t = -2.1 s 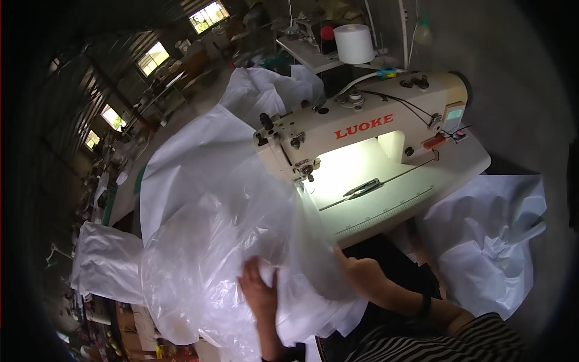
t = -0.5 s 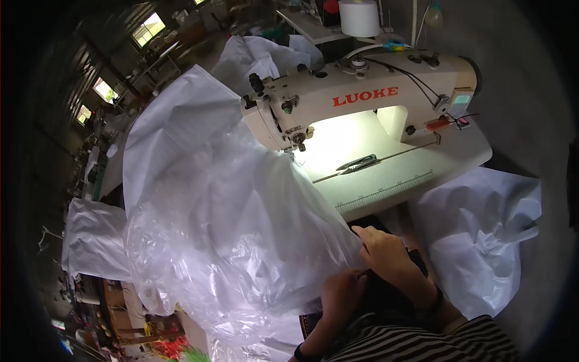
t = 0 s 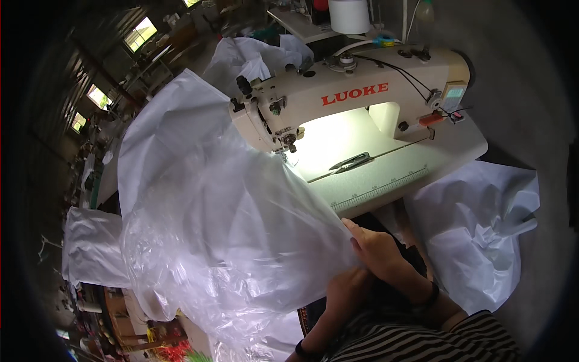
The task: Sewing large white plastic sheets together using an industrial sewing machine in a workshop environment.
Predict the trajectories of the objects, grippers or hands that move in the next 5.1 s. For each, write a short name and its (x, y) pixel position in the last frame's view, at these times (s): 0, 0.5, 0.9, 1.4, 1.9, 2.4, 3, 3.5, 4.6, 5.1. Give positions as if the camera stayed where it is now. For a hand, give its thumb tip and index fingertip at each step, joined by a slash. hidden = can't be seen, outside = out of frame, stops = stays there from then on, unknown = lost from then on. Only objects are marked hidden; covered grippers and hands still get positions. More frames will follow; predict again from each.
large white plastic sheet with clear liner: (226, 213) (217, 202) (209, 198) (197, 194) (198, 200) (197, 198) (198, 198) (197, 200) stops
left hand: (368, 281)/(366, 279) (198, 316)/(197, 303) (181, 259)/(180, 255) (213, 265)/(214, 255) (294, 213)/(294, 205) (294, 194)/(287, 190) (291, 188)/(287, 193) (288, 187)/(285, 187) (278, 168)/(280, 164) (278, 169)/(281, 164)
right hand: (352, 243)/(349, 219) (338, 268)/(323, 243) (311, 214)/(302, 193) (307, 203)/(309, 200) (314, 202)/(303, 194) (307, 200)/(303, 193) (299, 187)/(306, 186) (307, 190)/(303, 185) (304, 168)/(298, 165) (306, 169)/(306, 171)

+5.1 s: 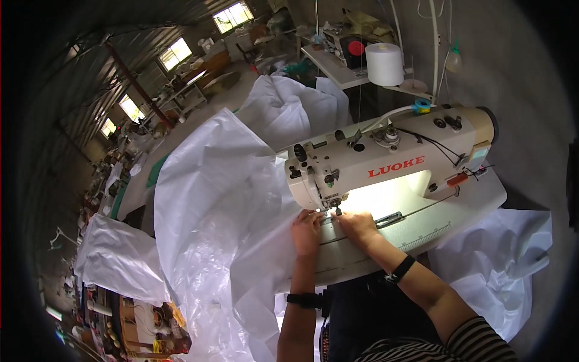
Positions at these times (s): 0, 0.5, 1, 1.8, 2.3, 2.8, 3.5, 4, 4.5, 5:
large white plastic sheet with clear liner: (228, 235) (231, 241) (233, 244) (227, 186) (221, 178) (217, 148) stops
left hand: (317, 218)/(320, 214) (320, 216)/(323, 213) (319, 213)/(322, 208) (325, 239)/(323, 221) (317, 243)/(316, 232) (305, 240)/(304, 236) (317, 226)/(315, 221) (320, 222)/(318, 218) (321, 217)/(319, 213) (311, 251)/(307, 247)
right hand: (343, 220)/(342, 222) (344, 217)/(337, 213) (342, 211)/(338, 209) (504, 112)/(499, 105) (500, 40)/(493, 41) outside unknown

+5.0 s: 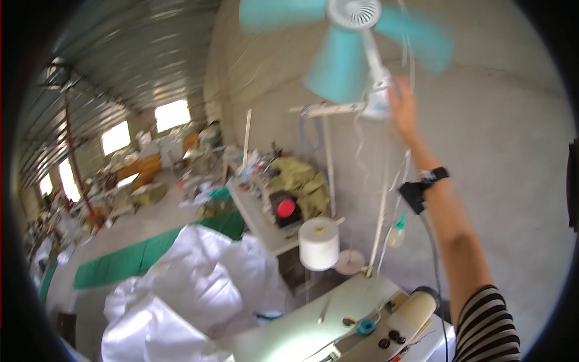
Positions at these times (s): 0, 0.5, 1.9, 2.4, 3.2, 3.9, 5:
large white plastic sheet with clear liner: (154, 337) (154, 337) outside outside outside outside outside
right hand: (384, 93)/(390, 81) outside outside unknown

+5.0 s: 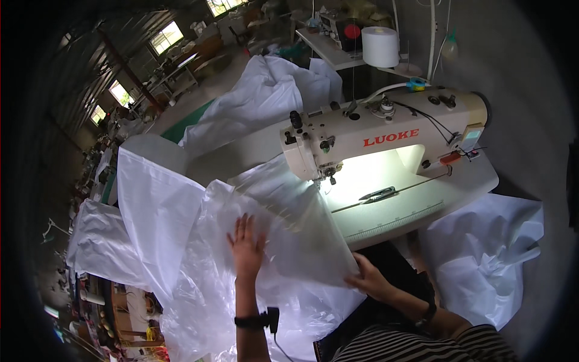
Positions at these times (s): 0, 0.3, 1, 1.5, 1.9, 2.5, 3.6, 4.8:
large white plastic sheet with clear liner: (235, 253) (234, 257) (240, 254) (242, 254) (239, 243) (232, 238) (237, 245) (237, 256)
left hand: (265, 235)/(253, 217) (244, 246)/(234, 232) (329, 307)/(326, 305) (358, 313)/(357, 310) (273, 250)/(259, 232) (256, 220)/(243, 205) (306, 293)/(295, 281) (315, 326)/(311, 326)
right hand: (344, 279)/(346, 257) (352, 323)/(344, 319) (364, 298)/(361, 294) (355, 290)/(355, 267) (342, 279)/(338, 253) (346, 266)/(354, 238) (371, 298)/(368, 288) (375, 296)/(371, 285)

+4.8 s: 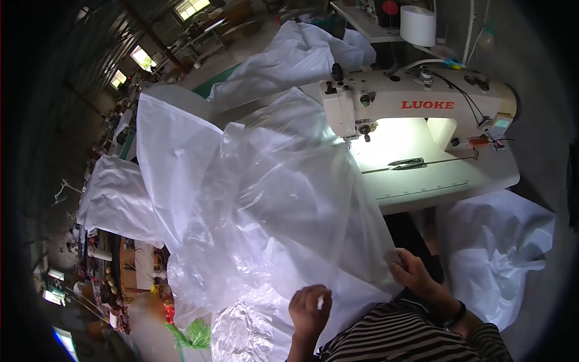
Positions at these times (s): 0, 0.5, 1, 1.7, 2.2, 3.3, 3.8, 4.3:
large white plastic sheet with clear liner: (258, 208) (269, 199) (268, 200) (262, 197) (256, 193) (259, 201) (259, 198) (267, 197)
left hand: (328, 290)/(324, 289) (382, 302)/(389, 294) (293, 277)/(286, 273) (239, 269)/(235, 264) (225, 253)/(216, 245) (272, 185)/(262, 168) (347, 256)/(343, 245) (389, 293)/(388, 289)
right hand: (392, 267)/(388, 255) (384, 256)/(387, 232) (391, 258)/(391, 233) (376, 265)/(371, 240) (359, 220)/(358, 195) (383, 265)/(379, 266) (378, 276)/(371, 271) (379, 247)/(379, 229)

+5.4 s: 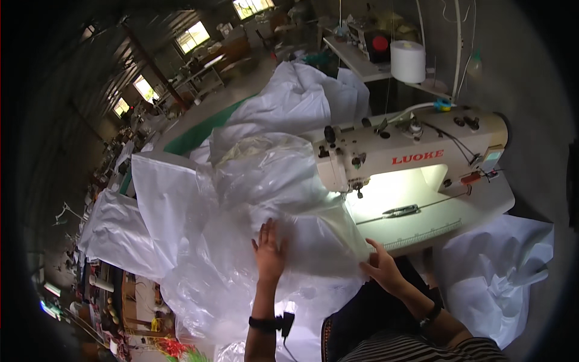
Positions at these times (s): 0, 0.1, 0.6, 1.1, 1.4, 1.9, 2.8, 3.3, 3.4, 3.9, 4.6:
large white plastic sheet with clear liner: (249, 231) (246, 237) (253, 241) (255, 241) (260, 239) (255, 241) (253, 242) (254, 241) stops
left hand: (282, 240)/(271, 223) (284, 256)/(272, 238) (298, 264)/(287, 244) (301, 253)/(293, 232) (294, 244)/(291, 236) (299, 246)/(288, 228) (288, 248)/(286, 230) (315, 279)/(314, 258) (312, 277)/(311, 257) (342, 261)/(342, 243) (342, 244)/(343, 242)
right hand: (362, 263)/(364, 245) (363, 281)/(365, 263) (359, 307)/(354, 305) (369, 291)/(365, 277) (391, 275)/(375, 278) (341, 333)/(333, 327) (378, 285)/(380, 280) (362, 251)/(366, 248) (365, 248)/(369, 246) (360, 253)/(359, 245) (354, 243)/(357, 237)

